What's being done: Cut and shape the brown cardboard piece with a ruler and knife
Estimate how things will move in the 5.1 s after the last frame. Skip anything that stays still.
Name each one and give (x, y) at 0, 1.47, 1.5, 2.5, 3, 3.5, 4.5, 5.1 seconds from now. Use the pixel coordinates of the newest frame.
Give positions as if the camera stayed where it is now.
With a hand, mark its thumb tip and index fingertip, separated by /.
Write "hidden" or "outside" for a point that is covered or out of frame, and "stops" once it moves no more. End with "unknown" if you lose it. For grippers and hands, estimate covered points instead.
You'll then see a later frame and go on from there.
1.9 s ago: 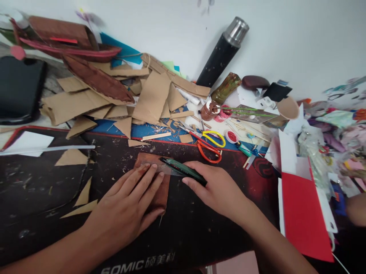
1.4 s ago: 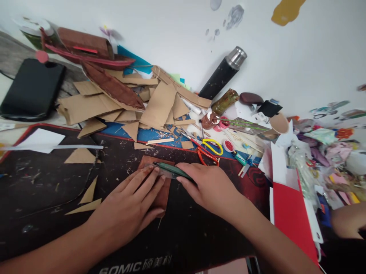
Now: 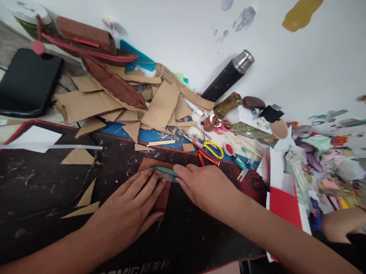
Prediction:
green utility knife: (172, 173) (178, 175) (178, 175) (172, 172) (168, 170) (171, 172) (176, 173) (179, 174)
right hand: (181, 179)/(174, 170) (192, 182)/(186, 176) (192, 182)/(185, 175) (184, 178)/(177, 171) (181, 174)/(176, 170) (178, 178)/(175, 169) (190, 179)/(186, 176) (187, 180)/(184, 176)

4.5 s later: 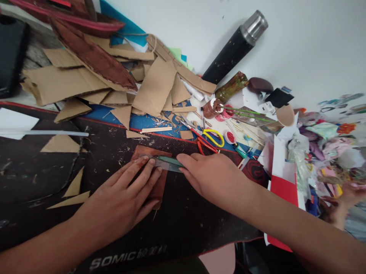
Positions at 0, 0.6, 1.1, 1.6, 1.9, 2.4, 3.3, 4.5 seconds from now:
right hand: (188, 168)/(184, 165) (185, 169)/(182, 165) (187, 169)/(182, 165) (183, 166)/(181, 163) (184, 167)/(182, 164) (176, 166)/(176, 162) (184, 164)/(178, 161) (189, 169)/(186, 166)

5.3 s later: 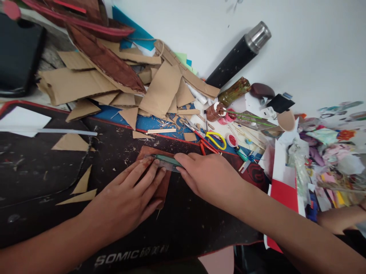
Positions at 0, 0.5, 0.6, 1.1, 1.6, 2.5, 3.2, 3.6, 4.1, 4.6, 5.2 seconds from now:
right hand: (184, 168)/(179, 162) (183, 168)/(179, 163) (184, 169)/(179, 163) (184, 166)/(179, 164) (184, 165)/(181, 163) (183, 167)/(180, 163) (187, 164)/(181, 163) (189, 167)/(182, 163) (191, 168)/(184, 166) (189, 170)/(188, 171) (181, 164)/(180, 164)

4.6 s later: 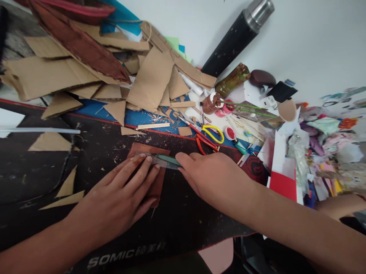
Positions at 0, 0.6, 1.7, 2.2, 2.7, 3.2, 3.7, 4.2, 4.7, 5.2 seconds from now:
green utility knife: (173, 161) (164, 158) (184, 167) (180, 160) (178, 160) (178, 161) (182, 160) (176, 160) (172, 159) (174, 158)
right hand: (184, 166)/(184, 167) (175, 161)/(174, 160) (189, 175)/(181, 174) (185, 169)/(181, 166) (183, 169)/(180, 164) (184, 168)/(184, 166) (186, 168)/(185, 163) (183, 167)/(183, 166) (185, 164)/(183, 163) (180, 163)/(180, 161)

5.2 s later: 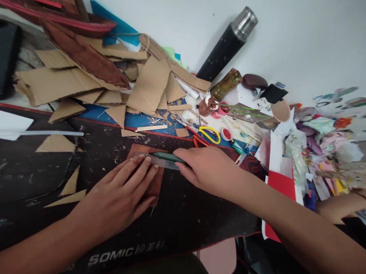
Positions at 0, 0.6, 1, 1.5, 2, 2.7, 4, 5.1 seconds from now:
right hand: (178, 163)/(178, 161) (173, 164)/(174, 161) (175, 163)/(173, 159) (183, 162)/(178, 162) (185, 165)/(182, 165) (184, 166)/(182, 165) (185, 163)/(183, 163) (184, 164)/(186, 165)

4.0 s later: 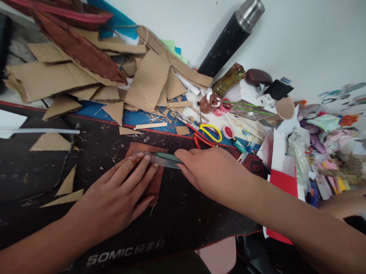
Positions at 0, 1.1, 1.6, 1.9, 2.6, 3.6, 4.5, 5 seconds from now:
green utility knife: (172, 158) (176, 159) (172, 157) (167, 157) (172, 157) (169, 158) (181, 153) (181, 159)

